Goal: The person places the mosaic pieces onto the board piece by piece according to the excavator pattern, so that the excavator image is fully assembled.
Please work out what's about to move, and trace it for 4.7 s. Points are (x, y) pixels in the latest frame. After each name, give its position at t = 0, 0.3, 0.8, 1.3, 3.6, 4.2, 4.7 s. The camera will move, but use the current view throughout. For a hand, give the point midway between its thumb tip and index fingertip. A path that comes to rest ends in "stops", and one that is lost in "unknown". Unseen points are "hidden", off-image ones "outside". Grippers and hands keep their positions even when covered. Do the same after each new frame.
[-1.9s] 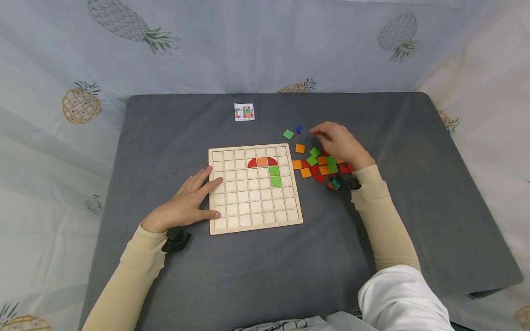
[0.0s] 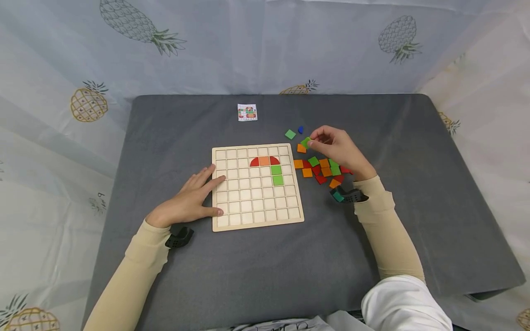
green square tile: (306, 143) (288, 151) (270, 170) (266, 182) stops
right hand: (310, 142) (292, 150) (271, 169) (265, 182) (262, 184) (266, 182) (296, 163)

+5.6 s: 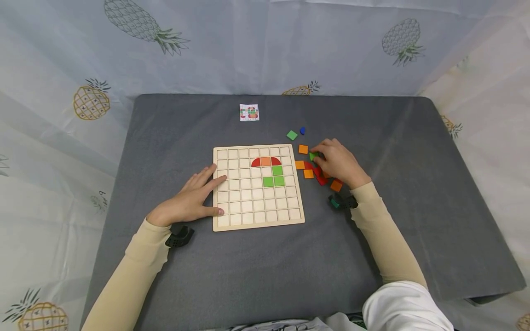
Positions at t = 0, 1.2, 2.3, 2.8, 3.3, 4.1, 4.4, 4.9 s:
green square tile: (312, 156) (268, 165) (257, 182) stops
right hand: (313, 157) (266, 168) (254, 183) (255, 183) (280, 172) (330, 168) (336, 163) (337, 164)

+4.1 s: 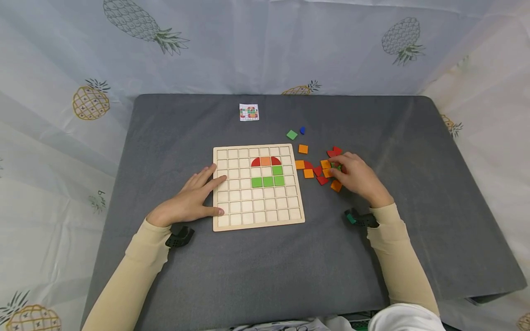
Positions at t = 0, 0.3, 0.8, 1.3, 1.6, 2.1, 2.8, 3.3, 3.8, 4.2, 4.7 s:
green square tile: (335, 165) (335, 165) (335, 164) (333, 156) (318, 145) (284, 145) (261, 166) (255, 173) stops
right hand: (330, 167) (336, 163) (337, 164) (338, 156) (322, 145) (287, 143) (261, 163) (253, 170) (253, 169) (253, 169) (267, 152)

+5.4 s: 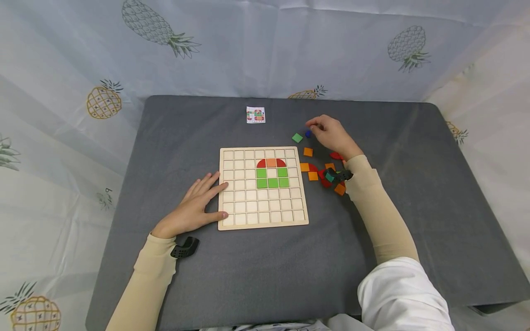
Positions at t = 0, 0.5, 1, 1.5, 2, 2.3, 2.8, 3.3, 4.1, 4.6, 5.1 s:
small blue tile: (308, 134) (307, 136) (306, 140) (300, 151) (296, 170) stops
right hand: (309, 125) (308, 136) (306, 139) (300, 153) (295, 167) (295, 171) (293, 167) (294, 168) (300, 138) (308, 136) (327, 147)

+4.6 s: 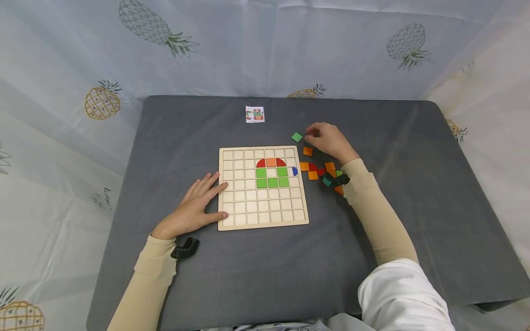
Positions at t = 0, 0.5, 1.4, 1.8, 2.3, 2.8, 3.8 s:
red quarter-circle tile: hidden hidden (335, 147) (325, 142) (293, 149) (272, 167) (272, 173)
right hand: (307, 135) (327, 146) (331, 150) (323, 140) (294, 148) (273, 167) (270, 171)

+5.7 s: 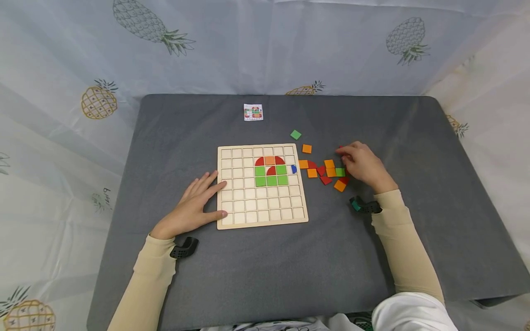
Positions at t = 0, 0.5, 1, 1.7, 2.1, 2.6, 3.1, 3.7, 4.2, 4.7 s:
salmon-orange square tile: hidden (347, 160) (343, 148) (301, 163) (294, 179) stops
right hand: (342, 155) (349, 160) (347, 149) (305, 162) (295, 178) (292, 180) (297, 172) (316, 149) (307, 149) (301, 154)

